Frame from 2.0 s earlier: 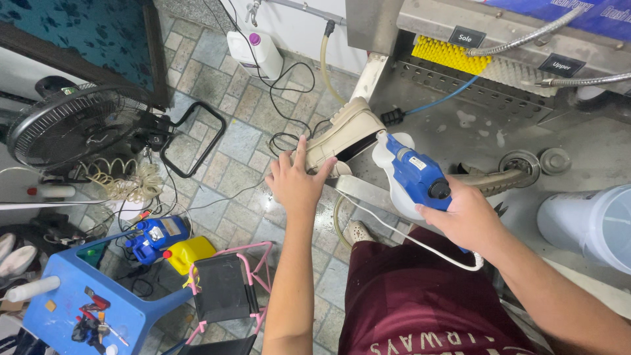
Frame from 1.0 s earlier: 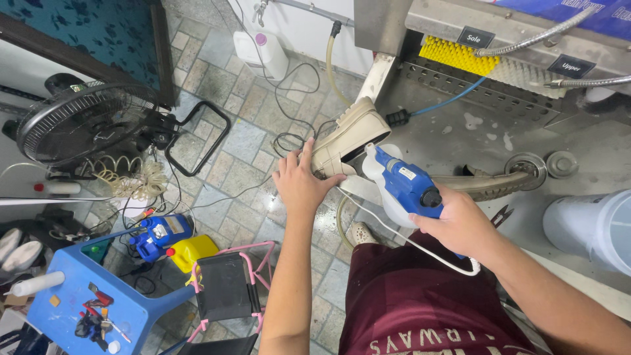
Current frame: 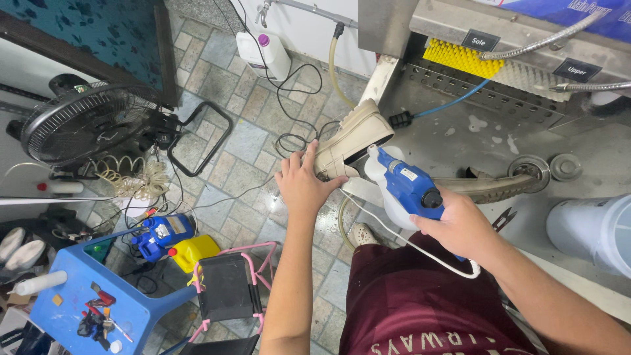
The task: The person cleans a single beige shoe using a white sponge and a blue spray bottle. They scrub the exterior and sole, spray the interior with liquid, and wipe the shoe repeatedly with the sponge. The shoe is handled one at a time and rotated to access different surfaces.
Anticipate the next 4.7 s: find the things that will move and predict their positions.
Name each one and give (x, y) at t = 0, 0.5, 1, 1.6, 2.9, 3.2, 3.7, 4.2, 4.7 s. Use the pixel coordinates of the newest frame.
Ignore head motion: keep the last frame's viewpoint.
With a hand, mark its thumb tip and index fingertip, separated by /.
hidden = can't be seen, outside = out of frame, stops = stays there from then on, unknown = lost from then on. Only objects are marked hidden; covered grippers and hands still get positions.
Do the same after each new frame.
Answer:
beige loafer: (352, 138) (352, 139) (354, 138) (354, 139) (293, 158) (290, 186) stops
blue and white spray gun: (405, 184) (425, 174) (431, 171) (431, 172) (427, 187) (372, 201) (353, 211) stops
left hand: (346, 182)/(314, 141) (346, 182)/(315, 143) (346, 182)/(315, 142) (347, 183)/(316, 143) (304, 172)/(261, 135) (298, 194)/(261, 170) (300, 196)/(265, 172) stops
right hand: (415, 220)/(413, 195) (429, 209)/(437, 202) (433, 206)/(439, 199) (433, 206)/(441, 203) (431, 223)/(433, 215) (387, 233)/(384, 213) (369, 242)/(367, 212) stops

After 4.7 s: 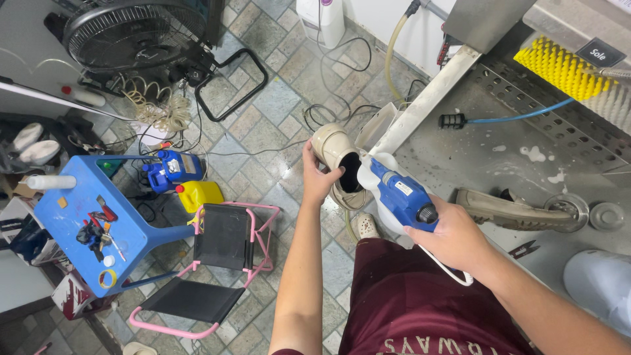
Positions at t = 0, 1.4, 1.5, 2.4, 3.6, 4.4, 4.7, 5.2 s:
beige loafer: (338, 158) (335, 156) (336, 157) (337, 157) (330, 169) (394, 137) stops
blue and white spray gun: (399, 196) (391, 200) (395, 199) (400, 196) (431, 201) (521, 217) (507, 204) (500, 197)
left hand: (342, 169)/(315, 136) (343, 168)/(316, 138) (343, 169)/(315, 141) (340, 169)/(314, 142) (309, 131)/(321, 111) (438, 122)/(422, 109) (423, 129)/(417, 123) (418, 131)/(415, 124)
right hand: (408, 230)/(415, 201) (401, 235)/(405, 206) (405, 234)/(409, 207) (409, 231)/(414, 203) (437, 237)/(442, 217) (518, 254)/(528, 234) (509, 239)/(520, 214) (502, 231)/(511, 201)

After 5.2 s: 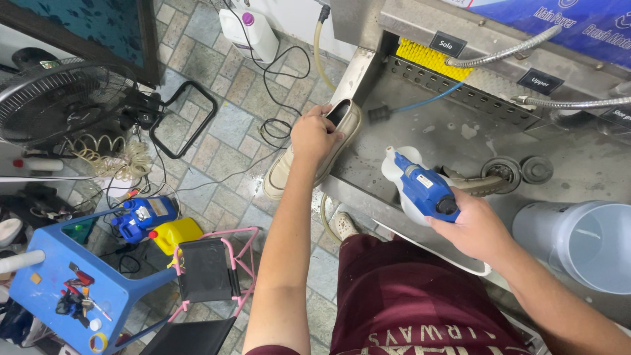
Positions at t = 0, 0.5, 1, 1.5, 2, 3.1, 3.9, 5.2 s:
beige loafer: (320, 150) (320, 151) (322, 152) (324, 151) (323, 149) (332, 122) stops
blue and white spray gun: (422, 187) (411, 192) (399, 201) (393, 209) (404, 210) (407, 183) (392, 201) (395, 186)
left hand: (341, 138)/(337, 132) (340, 138)/(337, 132) (340, 139)/(337, 132) (342, 138)/(338, 132) (344, 148)/(333, 136) (328, 136)/(312, 121) stops
right hand: (429, 221)/(434, 189) (421, 226)/(424, 196) (410, 233)/(410, 204) (404, 241)/(402, 216) (414, 243)/(412, 216) (418, 217)/(420, 189) (406, 233)/(406, 205) (408, 219)/(409, 192)

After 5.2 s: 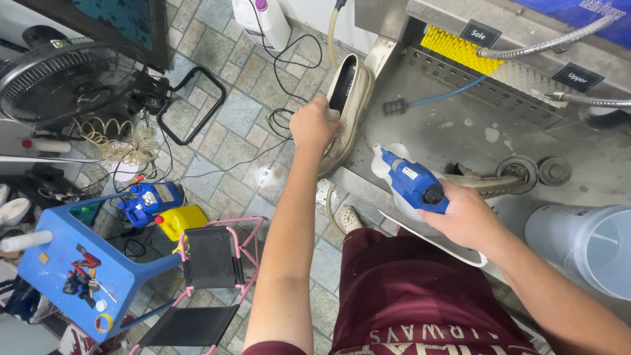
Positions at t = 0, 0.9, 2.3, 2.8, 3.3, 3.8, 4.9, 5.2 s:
beige loafer: (348, 114) (348, 115) (344, 113) (336, 130) (333, 149) (328, 135) stops
blue and white spray gun: (409, 181) (407, 184) (391, 202) (442, 190) (457, 187) (450, 180) (425, 178) (416, 177)
left hand: (343, 128)/(326, 112) (342, 127)/(326, 112) (341, 128)/(324, 112) (341, 124)/(315, 122) (329, 144)/(331, 142) (336, 144)/(332, 132) stops
right hand: (421, 216)/(422, 188) (418, 218)/(421, 192) (407, 233)/(404, 209) (449, 223)/(451, 210) (457, 221)/(463, 209) (443, 214)/(448, 199) (424, 213)/(429, 189) (417, 212)/(422, 182)

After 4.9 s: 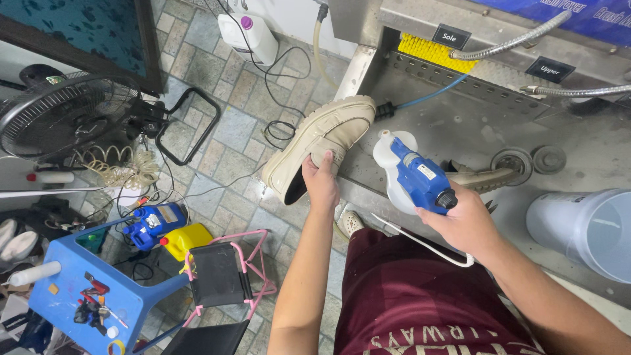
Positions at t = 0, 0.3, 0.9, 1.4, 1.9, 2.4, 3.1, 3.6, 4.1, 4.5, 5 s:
blue and white spray gun: (417, 177) (409, 177) (391, 181) (384, 182) (398, 176) (412, 170) (414, 169) (417, 171) (419, 174) (425, 176) (425, 179)
left hand: (330, 152)/(323, 140) (330, 153)/(323, 141) (331, 152)/(324, 141) (332, 153)/(326, 142) (331, 153)/(323, 142) (329, 152)/(321, 140) (328, 151)/(321, 139) (322, 148)/(316, 137) (319, 145)/(315, 134) (323, 145)/(304, 133) (331, 146)/(304, 137)
right hand: (420, 213)/(422, 189) (412, 213)/(415, 182) (398, 215)/(398, 177) (390, 214)/(390, 183) (402, 209)/(403, 178) (412, 204)/(417, 182) (416, 204)/(418, 180) (420, 204)/(425, 186) (423, 207)/(426, 189) (429, 211)/(434, 189) (433, 212)/(441, 182)

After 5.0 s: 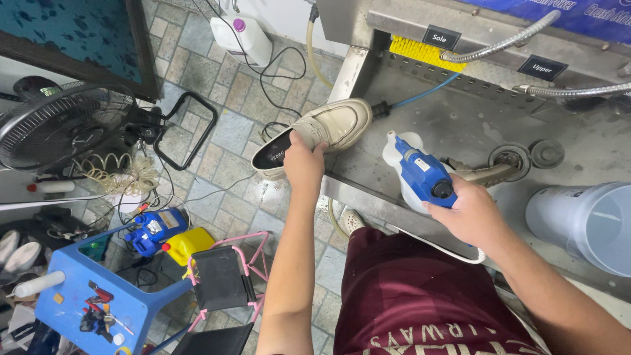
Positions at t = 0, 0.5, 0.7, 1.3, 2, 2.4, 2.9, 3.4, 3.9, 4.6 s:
beige loafer: (313, 136) (313, 136) (312, 136) (312, 136) (313, 136) (311, 136) (311, 134) (299, 146) (252, 158) (308, 164)
blue and white spray gun: (419, 175) (416, 175) (415, 178) (416, 176) (413, 177) (416, 175) (407, 182) (409, 189) (357, 188) hidden
left hand: (324, 145)/(297, 137) (325, 145)/(296, 138) (324, 144)/(294, 136) (325, 144)/(294, 135) (325, 145)/(296, 137) (324, 145)/(296, 139) (323, 142)/(303, 144) (287, 143)/(286, 146) (238, 174)/(239, 173) (300, 184)/(303, 180)
right hand: (428, 207)/(435, 178) (425, 207)/(433, 177) (423, 210)/(428, 180) (423, 208)/(430, 176) (421, 210)/(427, 180) (422, 207)/(428, 176) (419, 215)/(421, 187) (418, 223)/(415, 190) (367, 216)/(363, 197) unknown

